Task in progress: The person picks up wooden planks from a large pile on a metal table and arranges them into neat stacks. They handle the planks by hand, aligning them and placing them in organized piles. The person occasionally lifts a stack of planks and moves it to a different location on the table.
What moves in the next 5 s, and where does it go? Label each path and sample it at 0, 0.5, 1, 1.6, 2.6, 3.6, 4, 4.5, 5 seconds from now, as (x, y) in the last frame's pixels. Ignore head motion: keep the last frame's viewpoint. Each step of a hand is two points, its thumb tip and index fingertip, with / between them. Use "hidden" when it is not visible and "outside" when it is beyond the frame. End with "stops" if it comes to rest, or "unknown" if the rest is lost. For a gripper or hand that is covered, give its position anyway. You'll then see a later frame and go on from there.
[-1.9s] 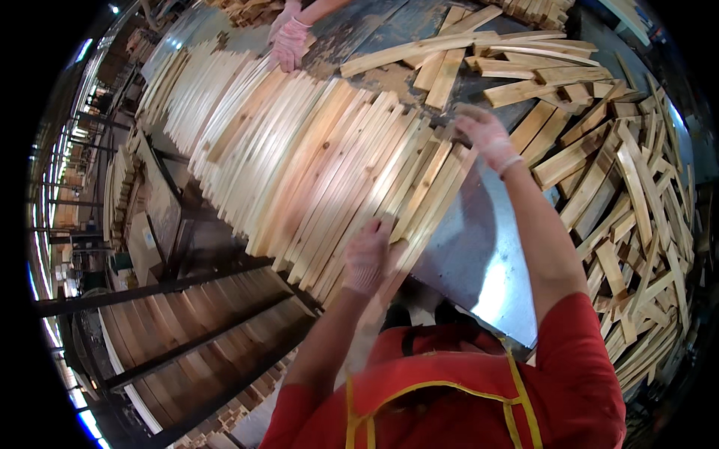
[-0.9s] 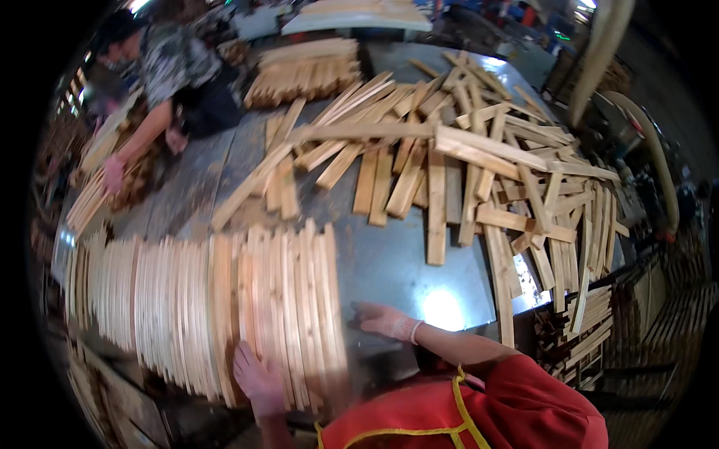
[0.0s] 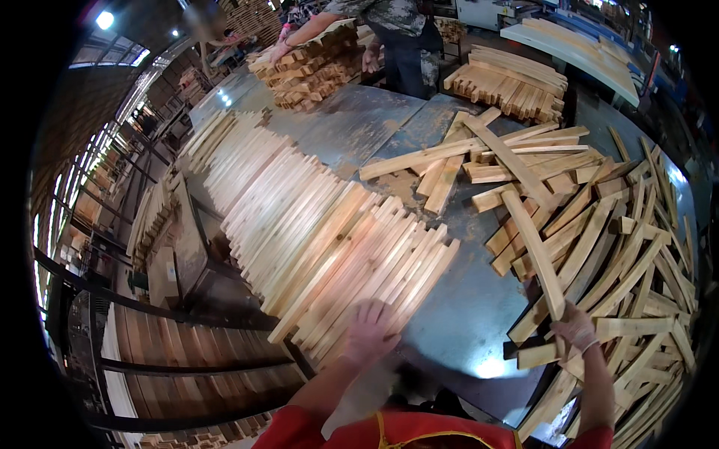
pale wooden plank: (535, 251) (428, 298) (411, 307) (411, 307) (411, 307) (411, 307) (411, 307) hidden hidden
long wooden plank: hidden (588, 329) (581, 313) (555, 318) (417, 314) (419, 315) (419, 315) hidden hidden
tan wooden plank: hidden hidden (569, 333) (544, 326) (427, 318) (429, 320) (429, 320) hidden hidden
pale wooden plank: hidden hidden hidden hidden (566, 337) (506, 352) (440, 328) hidden hidden
large bundle of wooden planks: hidden hidden hidden hidden hidden hidden (400, 313) (429, 320) (447, 264)
left hand: (396, 339)/(386, 306) (406, 341)/(404, 309) (474, 359)/(476, 323) (482, 373)/(486, 353) (400, 368)/(400, 339) (385, 381)/(386, 353) (313, 358)/(311, 353) (374, 334)/(371, 327) (405, 275)/(392, 254)
right hand: (553, 325)/(559, 301) (384, 377)/(395, 360) (596, 319)/(609, 329) (555, 327)/(565, 326) (467, 344)/(455, 333) (480, 377)/(510, 349) (435, 344)/(456, 324) (463, 321)/(484, 307) (469, 298)/(500, 269)

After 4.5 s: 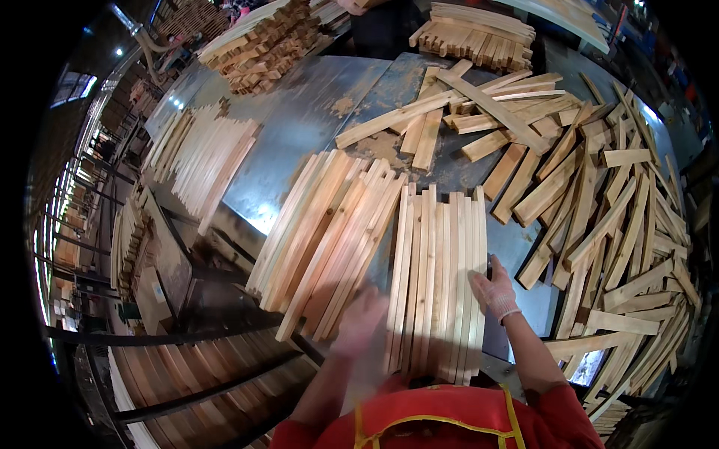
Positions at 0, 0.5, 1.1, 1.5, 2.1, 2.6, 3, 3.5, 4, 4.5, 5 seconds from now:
large bundle of wooden planks: (438, 281) (458, 219) (426, 293) (415, 280) (414, 270) (405, 265) (354, 234) (279, 191) (302, 197) stops
pair of wooden planks: hidden hidden hidden hidden hidden hidden hidden hidden (585, 258) (552, 288) (484, 282)
left hand: (388, 306)/(382, 299) (417, 236)/(397, 217) (366, 286)/(374, 263) (351, 316)/(353, 300) (313, 338)/(336, 342) (353, 297)/(338, 273) (307, 275)/(280, 245) (243, 221)/(237, 202) (258, 226)/(248, 202) (414, 310)/(428, 277) (422, 303)/(420, 279)
right hand: (475, 276)/(492, 259) (489, 251)/(513, 218) (469, 309)/(490, 279) (467, 304)/(478, 280) (457, 304)/(454, 282) (448, 292)/(468, 270) (418, 273)/(431, 259) (317, 228)/(324, 230) (474, 264)/(496, 260) (526, 283)/(536, 271) (374, 329)/(389, 317)

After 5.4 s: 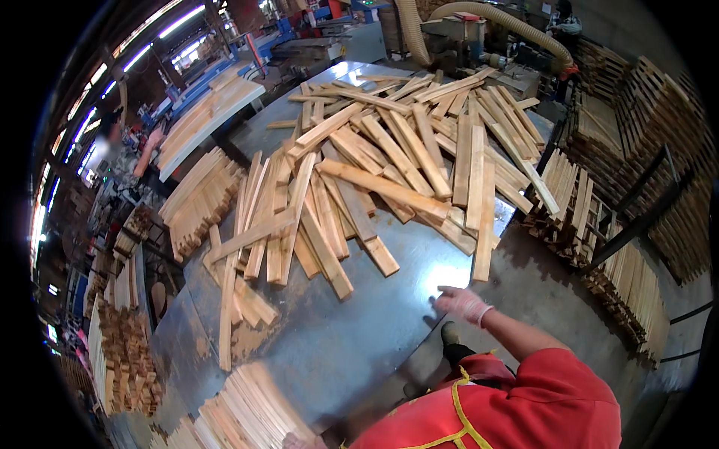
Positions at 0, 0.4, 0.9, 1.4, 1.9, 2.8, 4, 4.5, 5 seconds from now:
pair of wooden planks: (286, 410) (295, 352) (295, 352) (295, 352) (295, 352) hidden hidden hidden hidden
pale wooden plank: (325, 249) (325, 249) (317, 244) (297, 322) (278, 391) (294, 413) (294, 413) (294, 413) hidden
pair of long wooden planks: (481, 208) (488, 205) (468, 189) (368, 291) (332, 369) (305, 400) (305, 400) (305, 400) hidden
orange-toned wooden plank: (384, 189) (384, 189) (384, 189) (384, 189) (384, 189) (370, 186) (341, 351) (316, 399) hidden
left hand: (312, 435)/(291, 434) (341, 351)/(312, 336) (351, 286)/(324, 280) (365, 380)/(349, 370) (344, 428)/(324, 414) (364, 364)/(335, 345) outside outside (311, 439)/(306, 427)
right hand: (436, 302)/(438, 290) (499, 206)/(504, 208) (468, 175)/(469, 172) (390, 315)/(373, 285) (340, 385)/(327, 364) (399, 223)/(398, 197) (376, 385)/(370, 373) (347, 399)/(341, 386) (328, 401)/(314, 390)

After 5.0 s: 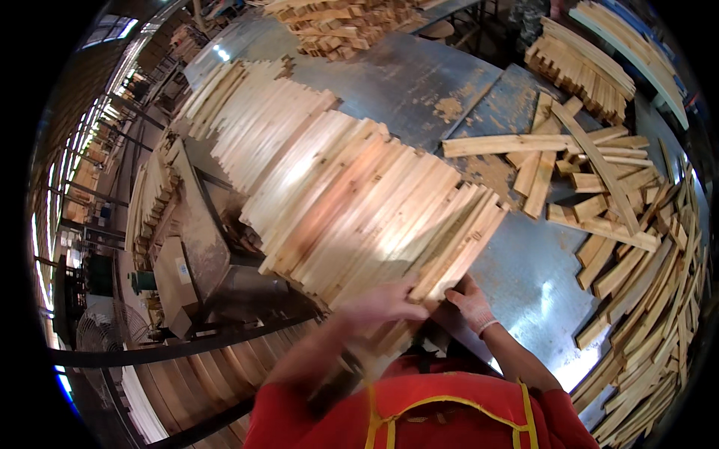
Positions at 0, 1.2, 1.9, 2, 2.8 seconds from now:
small bundle of wooden planks: (455, 249) (432, 275) (461, 265) (460, 265) (325, 200)
left hand: (414, 306)/(419, 283) (351, 341)/(362, 345) (456, 323)/(429, 281) (460, 319)/(432, 276) (337, 242)/(325, 202)
right hand: (448, 293)/(454, 269) (442, 299)/(459, 261) (469, 289)/(474, 276) (470, 290)/(475, 277) (432, 292)/(441, 267)

